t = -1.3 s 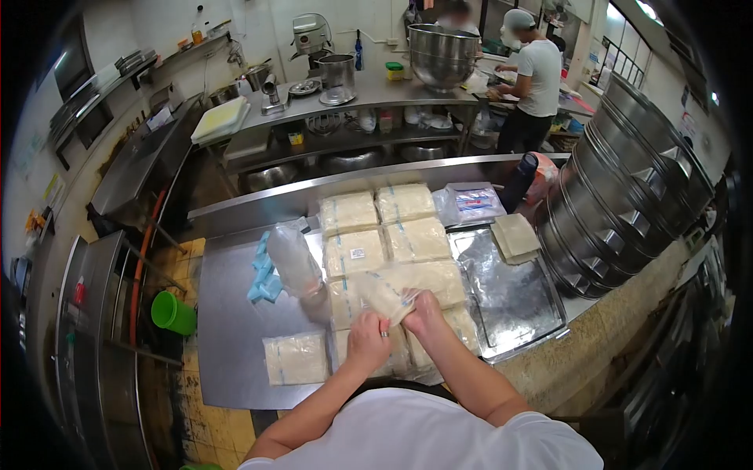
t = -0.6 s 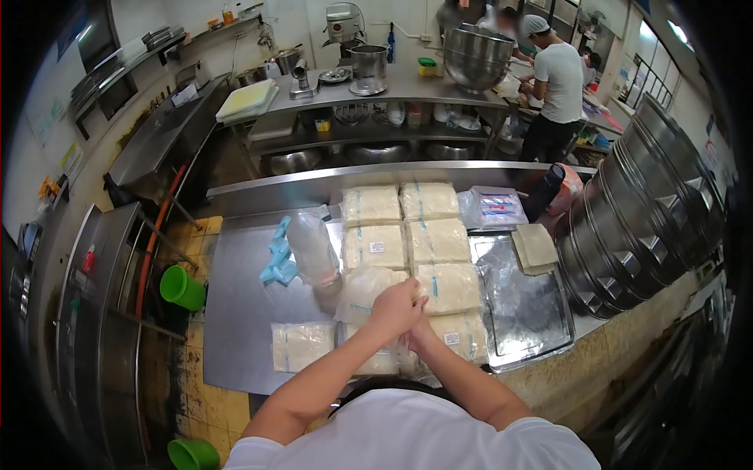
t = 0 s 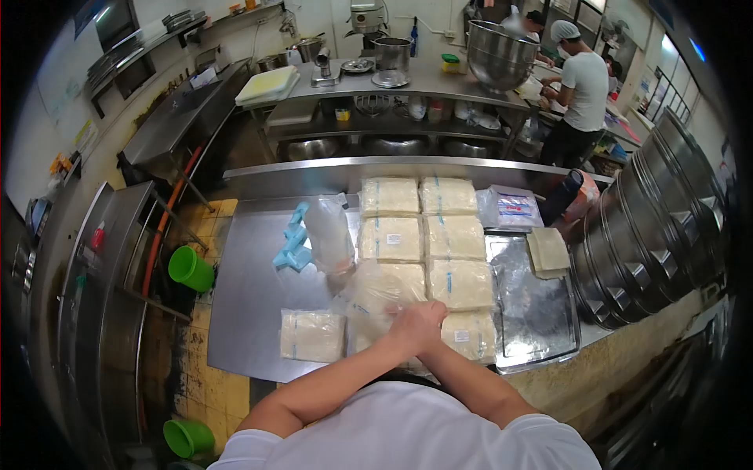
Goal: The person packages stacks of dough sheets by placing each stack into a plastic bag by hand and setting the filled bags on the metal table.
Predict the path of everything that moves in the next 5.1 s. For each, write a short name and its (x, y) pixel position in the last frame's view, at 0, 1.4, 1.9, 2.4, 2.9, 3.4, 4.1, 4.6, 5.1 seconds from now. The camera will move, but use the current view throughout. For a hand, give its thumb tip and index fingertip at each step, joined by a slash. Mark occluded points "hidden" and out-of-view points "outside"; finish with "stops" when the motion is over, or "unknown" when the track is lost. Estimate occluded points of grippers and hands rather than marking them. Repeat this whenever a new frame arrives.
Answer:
stack of dough sheets: (386, 303) (220, 345) (227, 342) (225, 347) (214, 346) (219, 329) (204, 319) (202, 325) (222, 341)
clear plastic bag: (379, 301) (215, 345) (215, 344) (216, 348) (217, 346) (229, 330) (207, 326) (206, 334) (223, 344)
left hand: (437, 319)/(439, 316) (259, 368)/(264, 372) (227, 329)/(224, 327) (241, 327)/(242, 324) (208, 327)/(215, 332) (222, 351)/(228, 357) (218, 350)/(211, 347) (207, 357)/(208, 349) (256, 367)/(241, 347)
right hand: (395, 310)/(390, 308) (230, 338)/(230, 336) (248, 335)/(239, 330) (241, 332)/(238, 328) (238, 348)/(237, 340) (233, 322)/(235, 314) (245, 354)/(236, 336) (248, 334)/(243, 331) (254, 334)/(258, 317)

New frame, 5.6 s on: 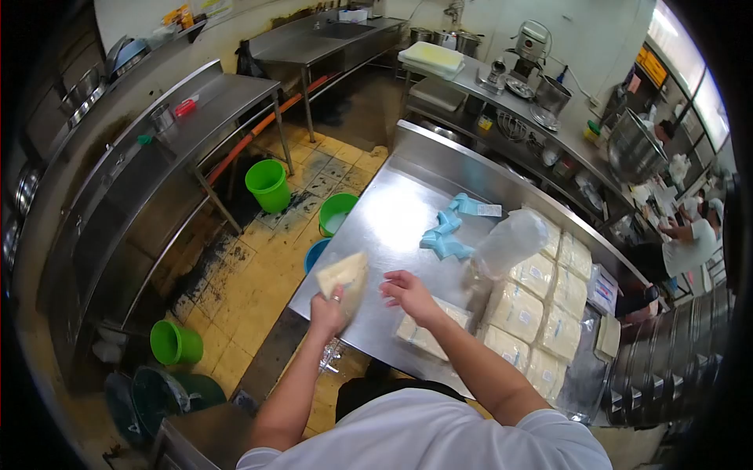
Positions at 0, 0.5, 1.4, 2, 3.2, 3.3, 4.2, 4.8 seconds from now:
stack of dough sheets: (342, 283) (431, 315) (540, 335) (534, 267) stops
clear plastic bag: (342, 283) (431, 315) (540, 335) (534, 267) stops
clear plastic bag: hidden hidden hidden hidden (528, 244) (538, 236) (585, 350) (595, 351)
left hand: (342, 288)/(342, 285) (418, 303)/(434, 304) (536, 318)/(537, 317) (531, 263)/(527, 248) (483, 340)/(481, 327) (476, 335)/(473, 324) (571, 339)/(571, 343) (591, 345)/(590, 333)
right hand: (382, 286)/(384, 279) (465, 329)/(474, 342) (569, 340)/(565, 335) (556, 272)/(559, 265) (539, 213)/(540, 222) (555, 202)/(554, 210) (599, 366)/(598, 366) (609, 331)/(622, 328)

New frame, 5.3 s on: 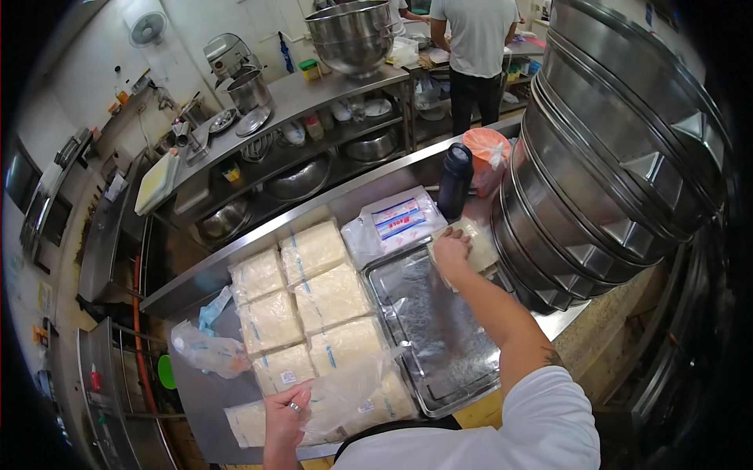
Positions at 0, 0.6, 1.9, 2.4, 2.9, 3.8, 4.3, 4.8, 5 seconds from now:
stack of dough sheets: (465, 247) (488, 241) (385, 401) (378, 382) (343, 378) (291, 398) (312, 385) (305, 368) (294, 367)
clear plastic bag: (347, 390) (321, 368) (325, 377) (309, 373) (279, 377) (235, 393) (262, 385) (250, 375) (250, 371)
left hand: (308, 394)/(311, 384) (263, 372)/(270, 370) (326, 410)/(325, 400) (325, 417)/(320, 415) (289, 407)/(281, 407) (264, 389)/(266, 384) (273, 413)/(272, 414) (275, 414)/(275, 415) (285, 414)/(286, 415)
right hand: (446, 244)/(454, 229) (507, 243)/(499, 230) (381, 417)/(376, 397) (368, 400)/(369, 382) (331, 390)/(332, 374) (289, 418)/(286, 402) (304, 399)/(299, 389) (303, 380)/(300, 371) (296, 377)/(291, 371)

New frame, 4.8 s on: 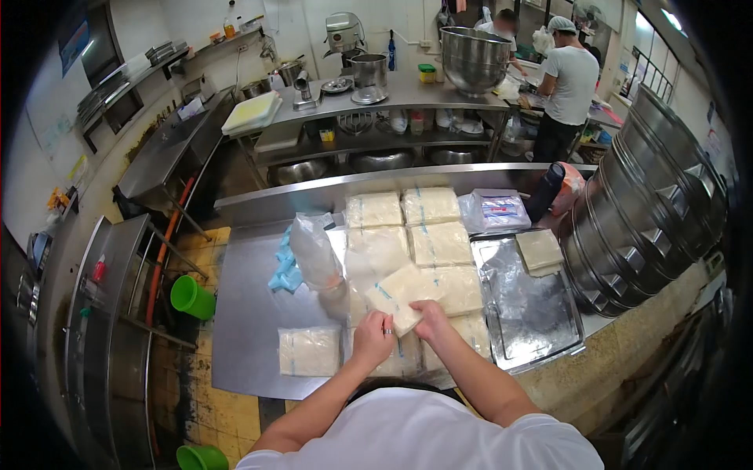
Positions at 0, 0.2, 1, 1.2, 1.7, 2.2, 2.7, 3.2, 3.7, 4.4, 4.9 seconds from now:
stack of dough sheets: (404, 297) (394, 293) (387, 297) (385, 301) (387, 305) (395, 296) (382, 284) (379, 293) (380, 295) (387, 297) (345, 323)
clear plastic bag: (382, 273) (375, 272) (353, 296) (352, 302) (375, 306) (386, 296) (378, 287) (379, 295) (380, 297) (391, 306) (352, 328)
left hand: (391, 318)/(388, 321) (394, 325)/(392, 327) (399, 289)/(398, 287) (407, 294)/(410, 290) (425, 321)/(431, 317) (389, 331)/(382, 332) (397, 325)/(390, 329) (403, 343)/(401, 344) (407, 343)/(404, 339) (365, 294)/(355, 286) (297, 334)/(309, 337)
right hand: (410, 301)/(403, 296) (404, 298)/(395, 294) (391, 300)/(388, 292) (389, 304)/(384, 299) (395, 309)/(387, 310) (398, 298)/(392, 296) (388, 283)/(385, 282) (389, 291)/(382, 291) (388, 296)/(381, 297) (396, 304)/(386, 296) (365, 324)/(352, 318)

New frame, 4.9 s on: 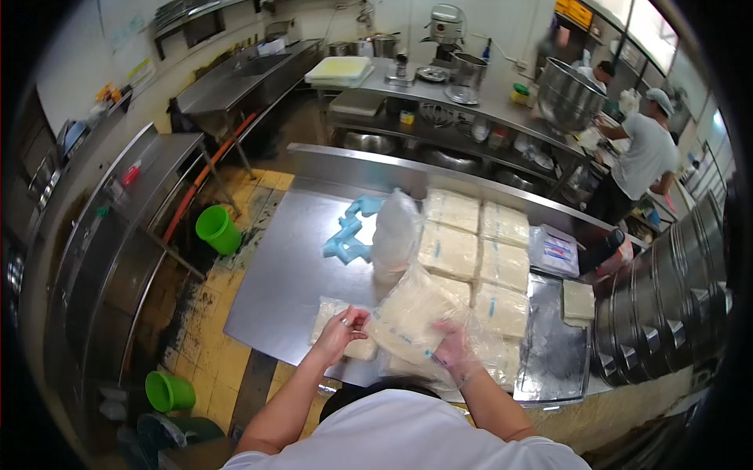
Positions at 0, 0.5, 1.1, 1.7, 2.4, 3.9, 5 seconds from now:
stack of dough sheets: (413, 315) (331, 323) (273, 284) (268, 284) (271, 285) (264, 306) (345, 329)
clear plastic bag: (418, 322) (339, 326) (275, 292) (268, 284) (271, 285) (264, 306) (345, 329)
left hand: (357, 312)/(368, 318) (292, 316)/(298, 325) (258, 319)/(255, 317) (260, 300)/(247, 287) (258, 300)/(255, 301) (263, 312)/(259, 303) (319, 318)/(320, 315)
right hand: (435, 322)/(419, 312) (355, 293)/(326, 301) (270, 318)/(268, 300) (289, 276)/(292, 260) (300, 294)/(302, 290) (259, 298)/(260, 298) (364, 325)/(374, 314)

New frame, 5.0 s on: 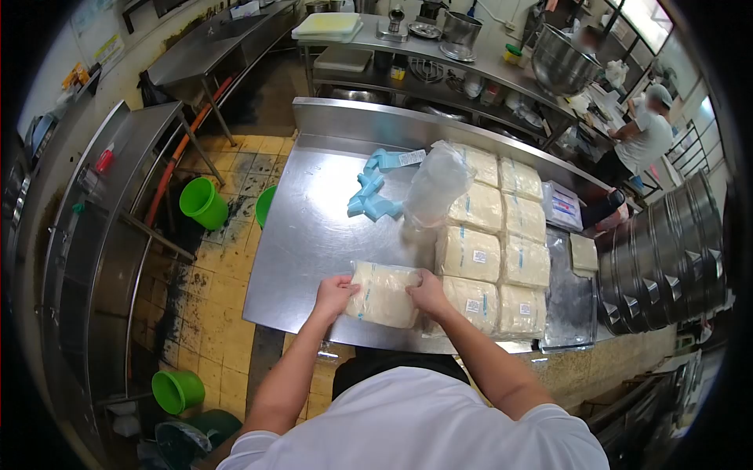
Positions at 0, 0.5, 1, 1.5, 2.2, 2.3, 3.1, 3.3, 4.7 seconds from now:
clear plastic bag: hidden hidden hidden (441, 188) (523, 151) (538, 176) (572, 281) (572, 283) (556, 231)
left hand: (359, 286)/(358, 282) (359, 287)/(353, 282) (407, 313)/(407, 291) (417, 323)/(419, 304) (428, 304)/(424, 292) (436, 276)/(433, 264) (565, 273)/(563, 274) (566, 273)/(564, 275) (539, 225)/(545, 219)
right hand: (409, 287)/(415, 274) (394, 312)/(399, 283) (424, 262)/(430, 242) (444, 160)/(453, 164) (567, 137)/(563, 136) (591, 165)/(585, 163) (589, 280)/(588, 279) (595, 268)/(597, 272) (622, 259)/(611, 243)

